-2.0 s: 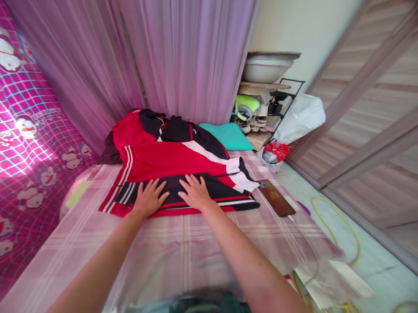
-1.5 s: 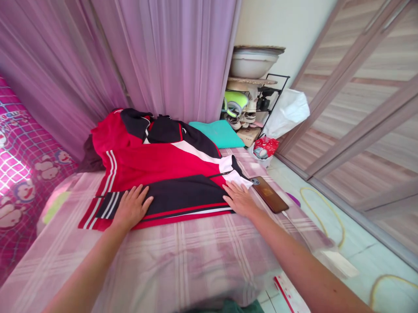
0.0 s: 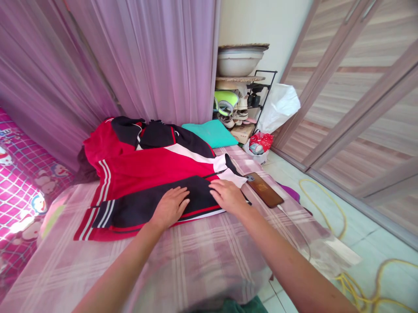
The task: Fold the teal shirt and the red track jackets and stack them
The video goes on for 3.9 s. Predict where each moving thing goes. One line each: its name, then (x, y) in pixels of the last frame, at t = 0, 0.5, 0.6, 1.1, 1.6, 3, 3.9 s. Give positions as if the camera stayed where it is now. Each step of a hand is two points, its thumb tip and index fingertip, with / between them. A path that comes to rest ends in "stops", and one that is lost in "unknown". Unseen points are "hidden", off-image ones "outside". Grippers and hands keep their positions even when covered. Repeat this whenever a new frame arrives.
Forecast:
left hand: (189, 201)/(190, 194) (204, 192)/(203, 181) (207, 189)/(205, 181) (179, 198)/(176, 188) (141, 208)/(137, 196) (163, 192)/(165, 188) (161, 193)/(163, 189)
right hand: (212, 192)/(207, 189) (222, 198)/(217, 188) (222, 198)/(217, 188) (224, 199)/(218, 189) (198, 193)/(196, 185) (164, 215)/(157, 203) (117, 288)/(126, 280)

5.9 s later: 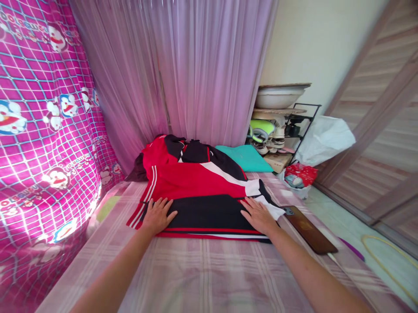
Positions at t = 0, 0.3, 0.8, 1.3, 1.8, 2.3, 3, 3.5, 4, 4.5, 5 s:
red and black track jacket: (202, 197) (199, 197) (202, 200) (203, 208) (203, 205) stops
left hand: (175, 212)/(172, 200) (172, 214)/(173, 206) (152, 229)/(164, 225) (149, 244)/(162, 240) (181, 217)/(180, 207) (178, 206)/(176, 205) (188, 220)/(185, 207) (184, 219)/(180, 208) stops
right hand: (242, 210)/(241, 201) (252, 213)/(246, 206) (279, 238)/(263, 231) (289, 243)/(275, 243) (237, 209)/(234, 203) (242, 208)/(243, 208) (230, 218)/(230, 206) (236, 217)/(237, 206) (266, 213)/(269, 205) (272, 209)/(278, 208) (252, 204)/(248, 198)

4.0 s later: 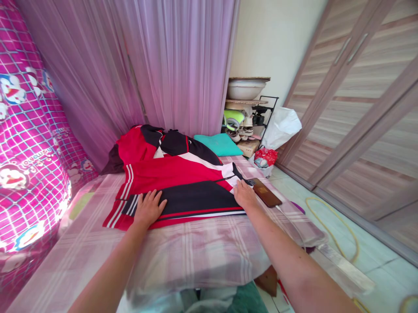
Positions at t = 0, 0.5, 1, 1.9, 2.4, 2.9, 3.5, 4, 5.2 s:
right hand: (235, 186)/(238, 180) (240, 183)/(245, 182) (223, 180)/(221, 176) (223, 184)/(223, 179) (223, 184)/(222, 178) (222, 182)/(222, 176) (216, 187)/(214, 182) (216, 188)/(214, 184) (223, 165)/(225, 168)

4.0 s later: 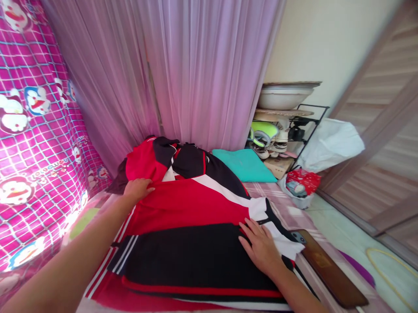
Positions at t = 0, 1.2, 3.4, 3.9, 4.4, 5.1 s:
red and black track jacket: (197, 230) (198, 238) (201, 252) (202, 248) stops
left hand: (153, 188)/(151, 184) (130, 213)/(137, 215) (139, 211)/(134, 210) (139, 209)/(140, 201) (167, 228)/(168, 208) (180, 279)/(171, 280)
right hand: (243, 236)/(239, 226) (254, 203)/(257, 205) unknown

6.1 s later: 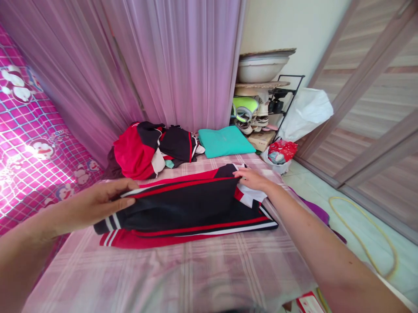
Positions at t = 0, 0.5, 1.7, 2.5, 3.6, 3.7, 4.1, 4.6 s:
left hand: (136, 202)/(137, 198) (141, 185)/(144, 184) (162, 201)/(165, 193) (149, 196)/(150, 189) (210, 205)/(215, 203) (210, 208)/(216, 205) (204, 202)/(205, 195) (167, 191)/(161, 183)
right hand: (240, 181)/(232, 181) (230, 170)/(226, 168) (227, 206)/(226, 210) (226, 194)/(225, 194) (233, 171)/(232, 165) (234, 172)/(232, 166) (224, 170)/(223, 163) (209, 183)/(210, 175)

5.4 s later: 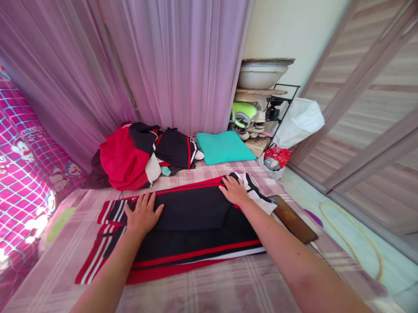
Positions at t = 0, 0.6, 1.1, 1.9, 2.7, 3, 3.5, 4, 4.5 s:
left hand: (161, 204)/(156, 194) (160, 203)/(154, 193) (160, 203)/(153, 193) (180, 201)/(175, 192) (158, 223)/(155, 209) (150, 228)/(155, 221) (159, 239)/(163, 238) (165, 221)/(161, 207) (166, 226)/(162, 208)
right hand: (220, 185)/(223, 178) (234, 174)/(234, 173) (237, 173)/(237, 172) (212, 197)/(212, 187) (212, 199)/(211, 191) (215, 226)/(211, 223) (230, 228)/(223, 227) (198, 203)/(199, 191) (224, 193)/(230, 185)

